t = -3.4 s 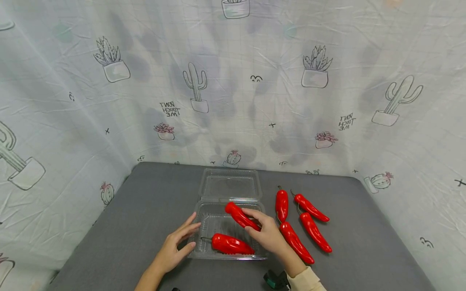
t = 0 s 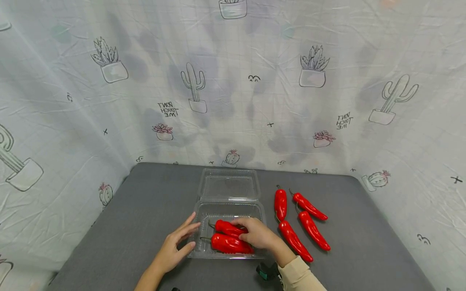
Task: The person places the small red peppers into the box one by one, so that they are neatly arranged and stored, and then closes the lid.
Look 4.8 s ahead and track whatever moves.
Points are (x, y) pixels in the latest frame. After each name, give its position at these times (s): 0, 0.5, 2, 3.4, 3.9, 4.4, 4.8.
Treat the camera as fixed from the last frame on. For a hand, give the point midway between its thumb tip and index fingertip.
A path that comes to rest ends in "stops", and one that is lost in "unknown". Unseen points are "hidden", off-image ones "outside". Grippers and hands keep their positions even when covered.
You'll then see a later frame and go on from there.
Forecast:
right hand: (231, 234) (231, 233) (231, 230) (232, 223) (234, 218) (238, 216) (245, 217)

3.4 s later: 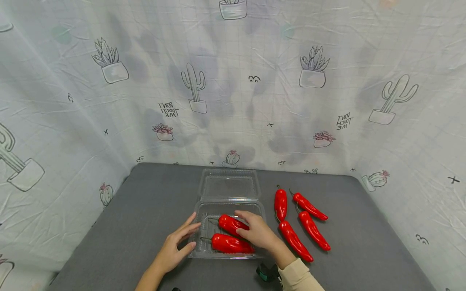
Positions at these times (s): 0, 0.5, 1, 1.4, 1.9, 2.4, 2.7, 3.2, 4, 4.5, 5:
right hand: (232, 223) (234, 218) (238, 216) (245, 217) (266, 223) (284, 228) (288, 231) (288, 235) stops

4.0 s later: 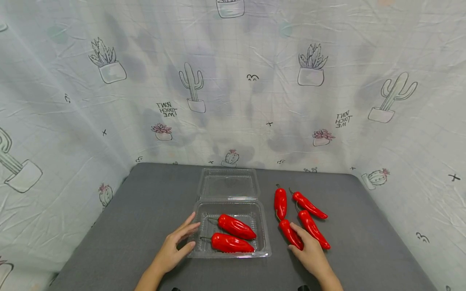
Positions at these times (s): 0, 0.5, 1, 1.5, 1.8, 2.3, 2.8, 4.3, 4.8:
red pepper: (294, 238) (294, 240) (293, 236) (289, 230) (284, 224) (270, 217) (260, 212) (240, 213) (238, 213)
right hand: (287, 236) (288, 237) (289, 234) (287, 229) (282, 225) (269, 217) (257, 214) (236, 213) (234, 214)

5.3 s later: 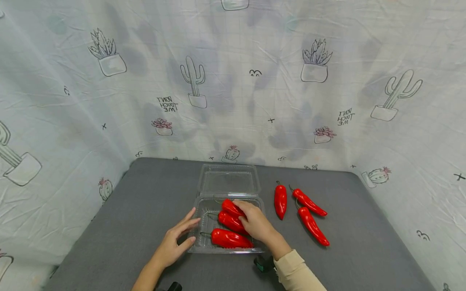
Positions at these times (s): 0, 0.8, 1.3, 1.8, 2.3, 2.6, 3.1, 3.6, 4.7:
right hand: (233, 211) (231, 215) (231, 214) (231, 212) (235, 208) (240, 204) (246, 204) (263, 207) (302, 218)

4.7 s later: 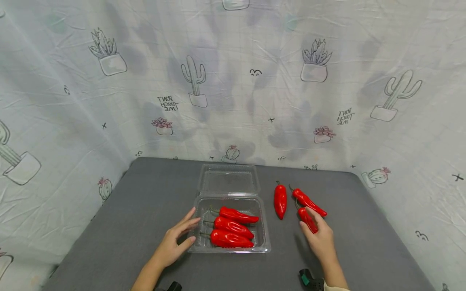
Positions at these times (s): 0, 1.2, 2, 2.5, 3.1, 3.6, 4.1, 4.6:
red pepper: (312, 224) (311, 224) (309, 223) (304, 222) (298, 220) (288, 216) (280, 217) (267, 216)
right hand: (302, 218) (308, 223) (305, 222) (300, 221) (294, 220) (287, 220) (278, 221) (264, 218)

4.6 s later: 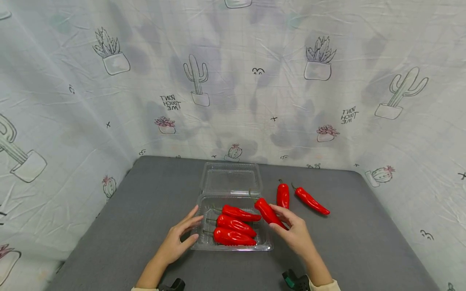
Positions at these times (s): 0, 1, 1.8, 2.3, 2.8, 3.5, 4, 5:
red pepper: (270, 215) (244, 218) (234, 227) (232, 232) (230, 235) stops
right hand: (267, 217) (240, 221) (229, 230) (226, 234) (225, 237) (233, 231) (246, 219) (285, 203)

